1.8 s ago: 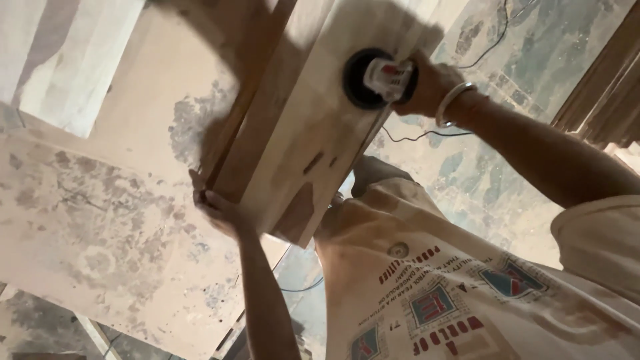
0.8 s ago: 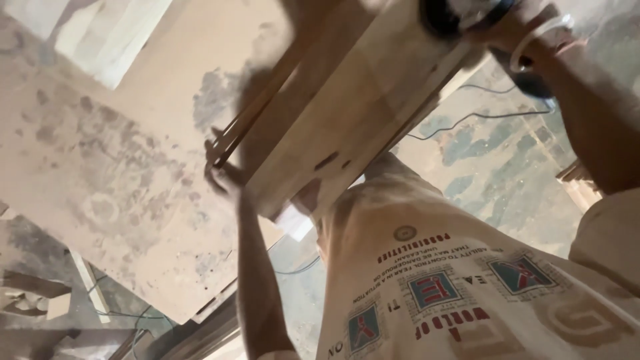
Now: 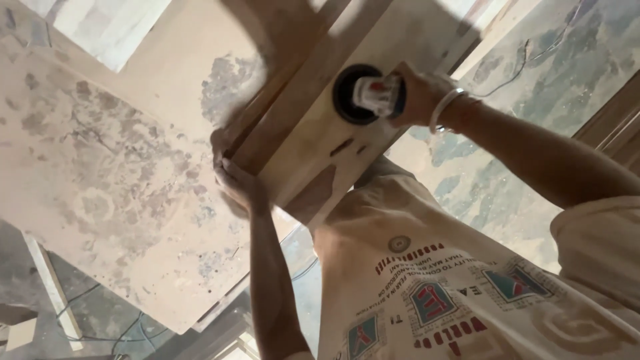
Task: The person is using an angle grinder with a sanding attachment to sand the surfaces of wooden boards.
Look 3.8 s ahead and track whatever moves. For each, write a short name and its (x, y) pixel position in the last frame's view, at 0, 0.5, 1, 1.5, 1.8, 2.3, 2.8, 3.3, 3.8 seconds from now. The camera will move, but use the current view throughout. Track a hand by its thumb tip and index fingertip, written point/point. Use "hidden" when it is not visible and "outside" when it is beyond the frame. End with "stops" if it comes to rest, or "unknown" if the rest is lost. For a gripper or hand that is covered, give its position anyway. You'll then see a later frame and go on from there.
angle grinder with sanding disc: (386, 96) (482, 7) outside (368, 92) (338, 133) (392, 67) outside outside (324, 100)
left hand: (224, 159)/(222, 151) (225, 177)/(220, 171) (219, 169)/(213, 162) (231, 198)/(228, 193) (272, 214)/(272, 203) (277, 215)/(261, 225) (267, 233)/(256, 248) (266, 224)/(258, 231) (262, 207)/(259, 208)
right hand: (391, 128)/(392, 78) (468, 48)/(485, 0) (474, 40)/outside (372, 121)/(362, 68) (346, 161)/(337, 106) (396, 101)/(397, 56) (486, 10)/outside outside (338, 126)/(320, 70)

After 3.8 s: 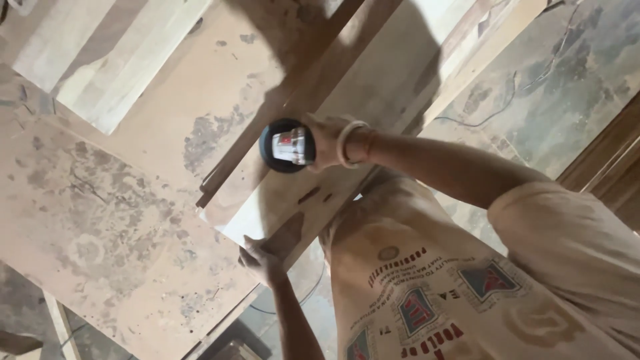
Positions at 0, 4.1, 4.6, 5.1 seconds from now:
angle grinder with sanding disc: (299, 146) (520, 67) (519, 39) (446, 78)
right hand: (312, 171)/(295, 118) (503, 92)/(528, 64) (500, 68)/(532, 34) (440, 105)/(460, 69)

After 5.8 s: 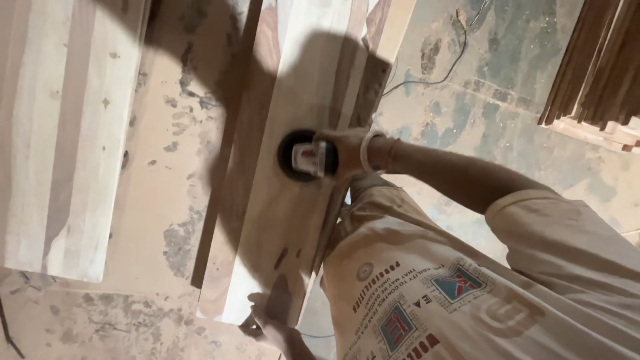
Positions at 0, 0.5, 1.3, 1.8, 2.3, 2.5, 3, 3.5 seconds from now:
angle grinder with sanding disc: (319, 158) (369, 36) (354, 42) (328, 138) (309, 197) (335, 140) (375, 6) (314, 19)
right hand: (334, 188)/(315, 145) (368, 71)/(371, 27) (352, 74)/(356, 30) (333, 169)/(330, 120) (326, 219)/(298, 187) (344, 167)/(334, 125) (370, 42)/outside (321, 52)/outside

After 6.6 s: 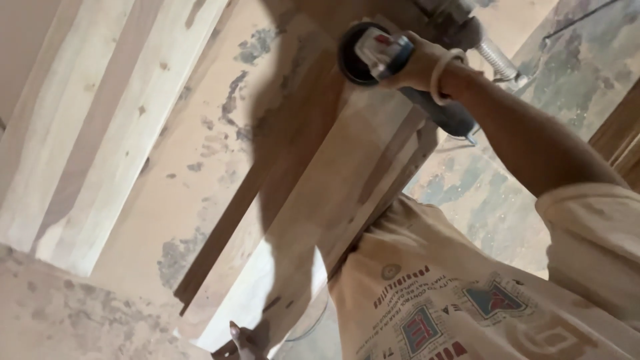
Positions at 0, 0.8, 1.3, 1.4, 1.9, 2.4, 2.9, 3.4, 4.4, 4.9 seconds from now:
angle grinder with sanding disc: (391, 56) (416, 55) (369, 67) (333, 87) (219, 209) (214, 229) (302, 121) (369, 32) (271, 136) (208, 247)
left hand: (233, 337)/(216, 350) (232, 323)/(220, 334) (236, 312)/(222, 315) (240, 306)/(225, 306) (264, 289)/(238, 295) (274, 284)/(246, 289) (262, 310)/(258, 307) (262, 327)/(250, 325) (253, 299)/(249, 285) (274, 278)/(249, 273)
right hand: (384, 88)/(395, 43) (405, 91)/(418, 37) (364, 103)/(370, 51) (334, 114)/(336, 66) (234, 236)/(221, 193) (234, 252)/(218, 210) (309, 149)/(300, 110) (374, 68)/(375, 20) (282, 161)/(269, 124) (227, 269)/(207, 223)

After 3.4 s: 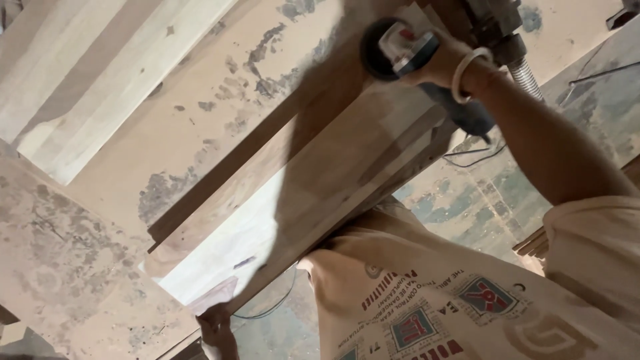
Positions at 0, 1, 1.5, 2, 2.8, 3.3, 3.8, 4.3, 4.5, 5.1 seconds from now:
angle grinder with sanding disc: (412, 52) (289, 126) (193, 222) (298, 160) (458, 29) (362, 92) (238, 208) (301, 184) (330, 167) (448, 67)
left hand: (222, 314)/(210, 308) (223, 284)/(220, 269) (249, 268)/(224, 256) (234, 275)/(239, 264) (215, 283)/(208, 275) (228, 270)/(217, 257) (232, 305)/(232, 274) (198, 290)/(197, 268) (201, 269)/(195, 257) (186, 288)/(177, 278)
right hand: (407, 88)/(421, 41) (293, 155)/(290, 114) (209, 250)/(199, 198) (305, 191)/(302, 141) (443, 63)/(444, 28) (352, 130)/(355, 89) (253, 238)/(246, 193) (309, 214)/(304, 165) (333, 198)/(327, 155) (433, 99)/(448, 51)

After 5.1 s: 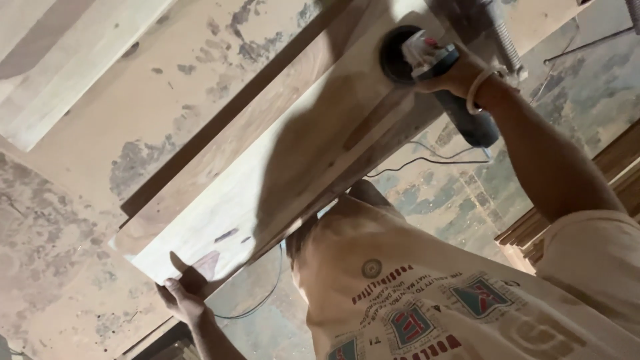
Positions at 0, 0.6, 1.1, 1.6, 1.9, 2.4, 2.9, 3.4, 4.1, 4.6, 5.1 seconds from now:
angle grinder with sanding disc: (433, 59) (448, 50) (301, 203) (273, 252) (282, 224) (304, 225) (404, 160) (486, 126) (419, 76) (452, 99) (329, 159)
left hand: (165, 281)/(156, 271) (145, 244)/(133, 239) (175, 175)/(168, 161) (191, 178)/(172, 157) (192, 176)/(178, 157) (178, 225)/(151, 192) (188, 250)/(156, 223) (171, 270)/(138, 244) (170, 289)/(157, 281) (173, 270)/(135, 257) (155, 247)/(157, 241)
right hand: (418, 90)/(433, 43) (432, 80)/(438, 60) (303, 233)/(300, 185) (284, 281)/(269, 230) (280, 257)/(273, 213) (305, 256)/(304, 207) (396, 189)/(409, 146) (468, 152)/(487, 120) (408, 116)/(423, 62) (437, 132)/(439, 96) (333, 193)/(318, 160)

